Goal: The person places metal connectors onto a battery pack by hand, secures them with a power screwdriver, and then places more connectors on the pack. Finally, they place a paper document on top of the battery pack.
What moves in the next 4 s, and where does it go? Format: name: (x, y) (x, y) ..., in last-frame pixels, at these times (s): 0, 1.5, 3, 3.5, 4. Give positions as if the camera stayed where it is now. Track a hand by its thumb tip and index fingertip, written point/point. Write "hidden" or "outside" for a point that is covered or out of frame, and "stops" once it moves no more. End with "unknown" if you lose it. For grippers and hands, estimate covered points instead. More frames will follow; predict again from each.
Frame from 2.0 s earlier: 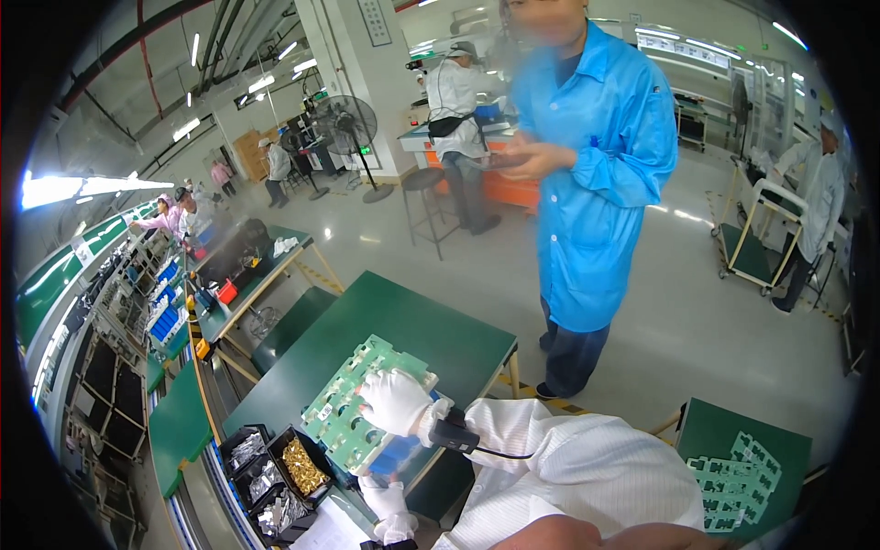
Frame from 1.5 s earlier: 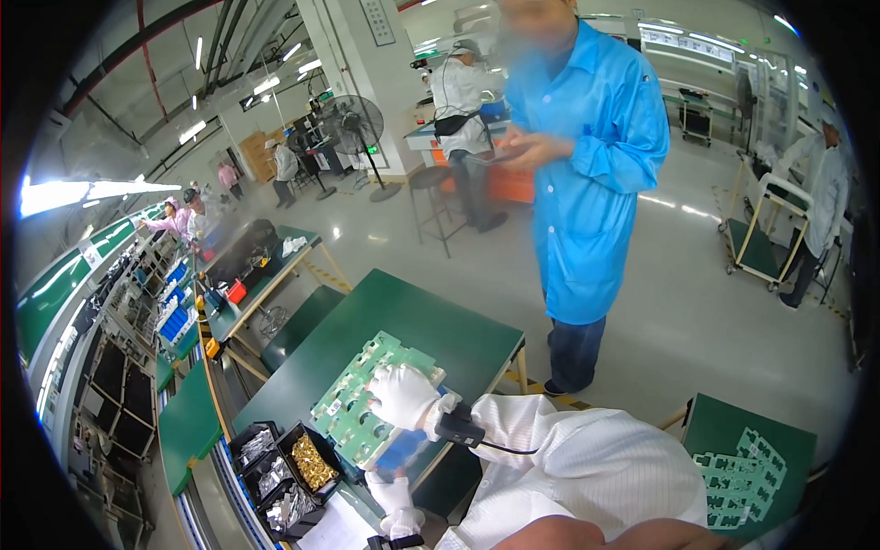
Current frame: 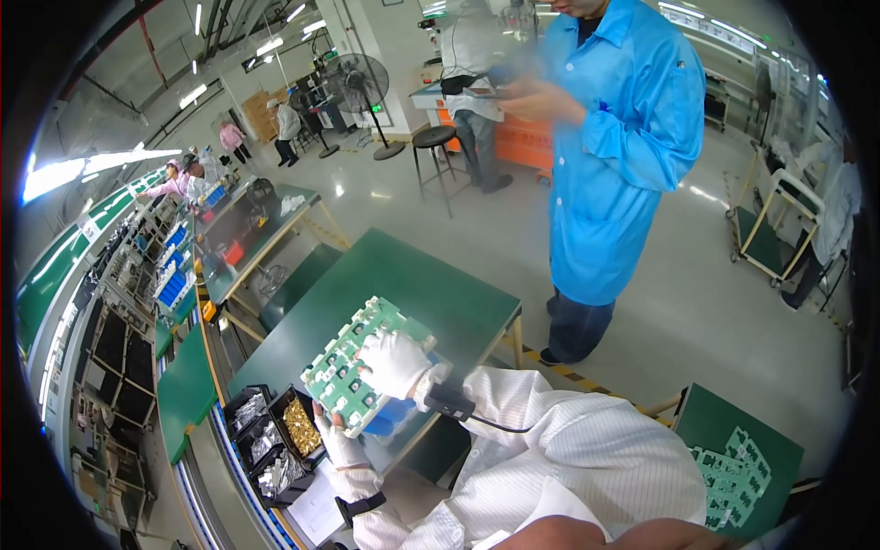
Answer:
left hand: (335, 412)/(317, 398) (339, 404)/(326, 393) (349, 422)/(334, 411) (351, 427)/(336, 416) (350, 419)/(336, 407)

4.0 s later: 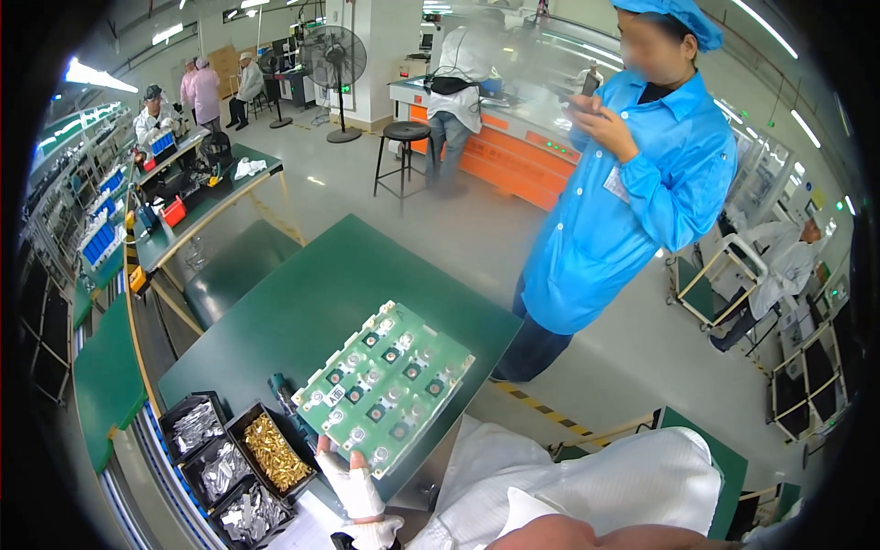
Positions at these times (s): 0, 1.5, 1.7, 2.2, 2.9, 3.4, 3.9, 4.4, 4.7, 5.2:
silver metal connector strip: hidden hidden hidden hidden hidden hidden (275, 387) (295, 388) (296, 391) hidden
silver metal connector strip: hidden hidden hidden hidden hidden hidden hidden (275, 420) (288, 412) (291, 410)
right hand: (542, 468)/(545, 470) (397, 371)/(397, 372) (391, 370)/(390, 370) (406, 356)/(403, 362) (299, 363)/(299, 361) (294, 365)/(294, 362) (284, 388)/(277, 382) (299, 378)/(292, 376) (301, 388)/(298, 386) (293, 406)/(292, 395)

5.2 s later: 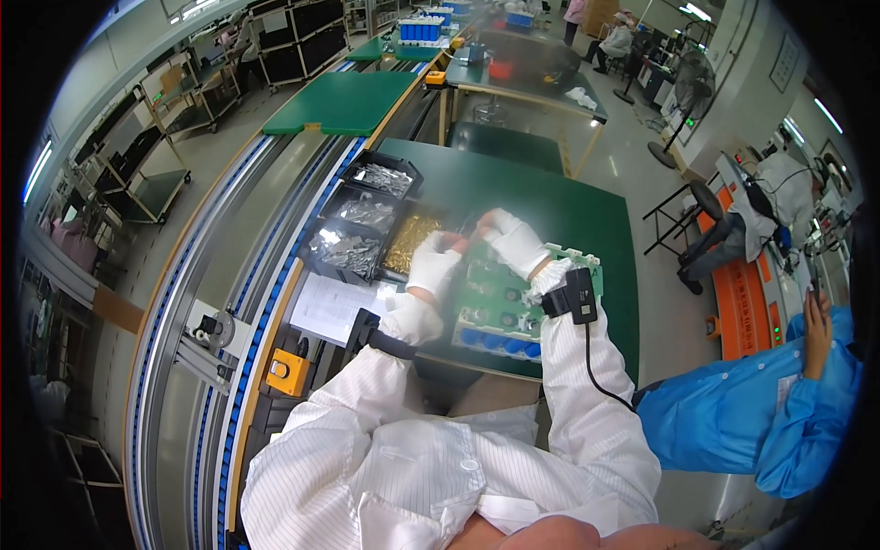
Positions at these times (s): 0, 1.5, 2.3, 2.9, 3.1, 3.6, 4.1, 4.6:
left hand: (461, 241)/(457, 238) (467, 265)/(467, 259) (375, 214)/(371, 208) (374, 210)/(371, 207) (367, 204)/(363, 201) (454, 263)/(453, 264) (433, 288)/(429, 283) (417, 259)/(418, 247)
right hand: (476, 232)/(482, 229) (478, 249)/(477, 244) (480, 282)/(476, 279) (476, 286)/(474, 280) (474, 286)/(471, 280) (475, 269)/(473, 264) (481, 303)/(477, 300) (477, 290)/(476, 287)

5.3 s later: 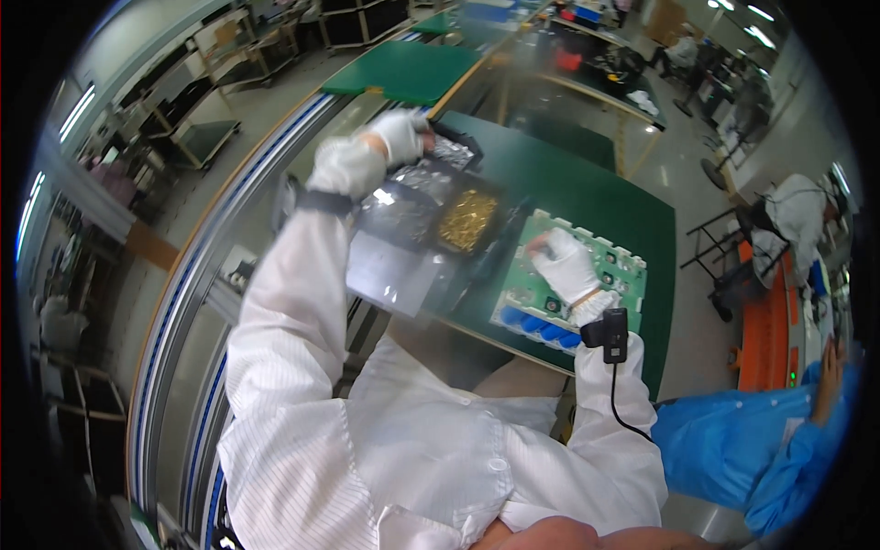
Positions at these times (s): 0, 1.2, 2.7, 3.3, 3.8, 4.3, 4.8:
left hand: (424, 145)/(424, 133) (469, 209)/(467, 205) (499, 214)/(508, 219) (485, 221)/(489, 217) (500, 220)/(501, 220) (511, 221)/(508, 218) (488, 224)/(493, 219)
right hand: (533, 250)/(533, 246) (541, 237)/(541, 234) (513, 215)/(510, 210) (539, 217)/(540, 216) (532, 215)/(544, 215) (522, 221)/(523, 215) (535, 238)/(532, 233)

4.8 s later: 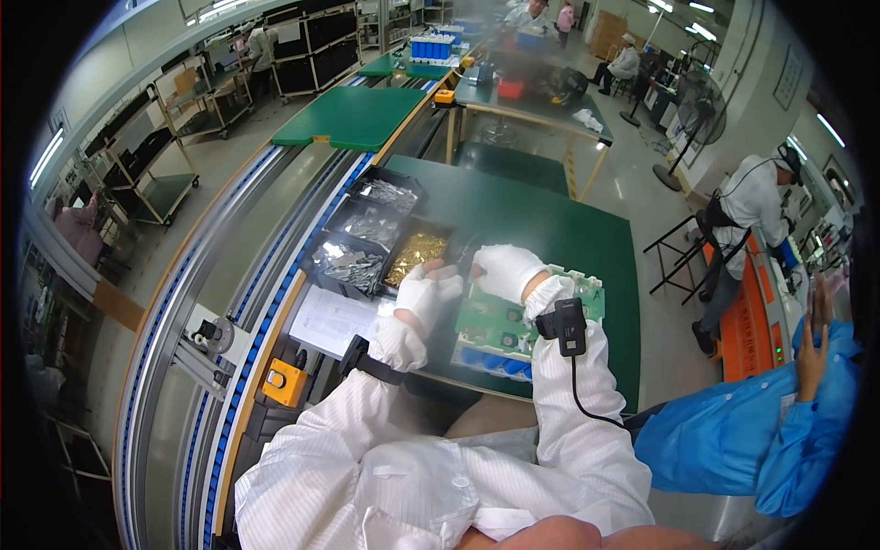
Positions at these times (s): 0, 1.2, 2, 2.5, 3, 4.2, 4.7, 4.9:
left hand: (437, 268)/(441, 263) (459, 275)/(455, 269) (413, 278)/(417, 268) (415, 263)/(412, 261) (446, 263)/(452, 266) (414, 327)/(405, 322) (419, 328)/(415, 328) (420, 330)/(418, 329)
right hand: (484, 276)/(480, 272) (472, 277)/(473, 272) (464, 299)/(480, 299) (466, 266)/(477, 262) (460, 270)/(461, 267) (451, 266)/(449, 263) stops

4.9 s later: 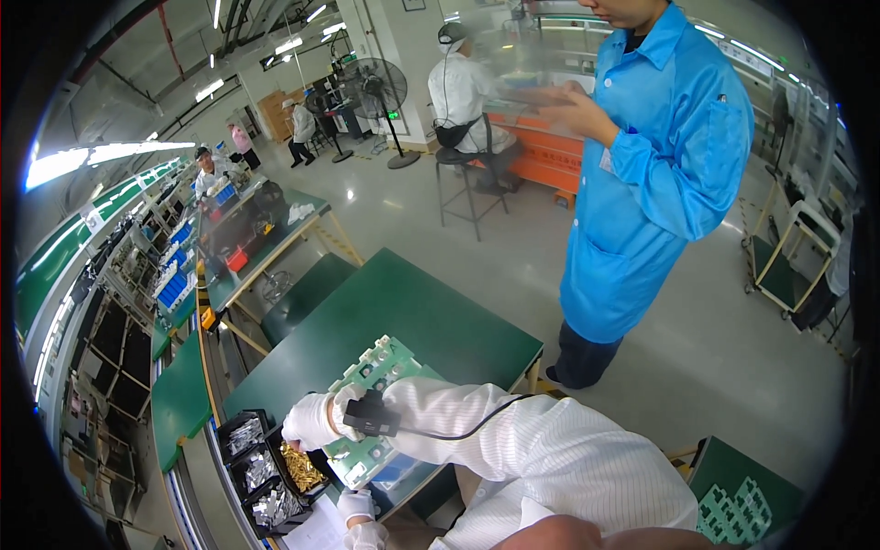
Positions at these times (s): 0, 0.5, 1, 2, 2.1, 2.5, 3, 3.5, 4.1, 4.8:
teal power screwdriver: (312, 479) (312, 479) (312, 479) (312, 479) (312, 479) (312, 479) (307, 461) (262, 451) (230, 437) (221, 316)
left hand: (365, 484)/(365, 485) (367, 483)/(366, 484) (366, 485)/(365, 484) (367, 471)/(372, 474) (368, 471)/(372, 474) (368, 463)/(372, 466) (359, 467)/(366, 472) (341, 484)/(351, 492) (335, 480)/(330, 477) (360, 457)/(352, 455)
right hand: (306, 446)/(303, 444) (307, 446)/(304, 442) (307, 446)/(305, 442) (363, 452)/(360, 448) (362, 453)/(360, 448) (357, 456)/(354, 451) (345, 470)/(362, 450) (298, 423)/(299, 417) (261, 425)/(264, 407) (245, 325)/(251, 319)

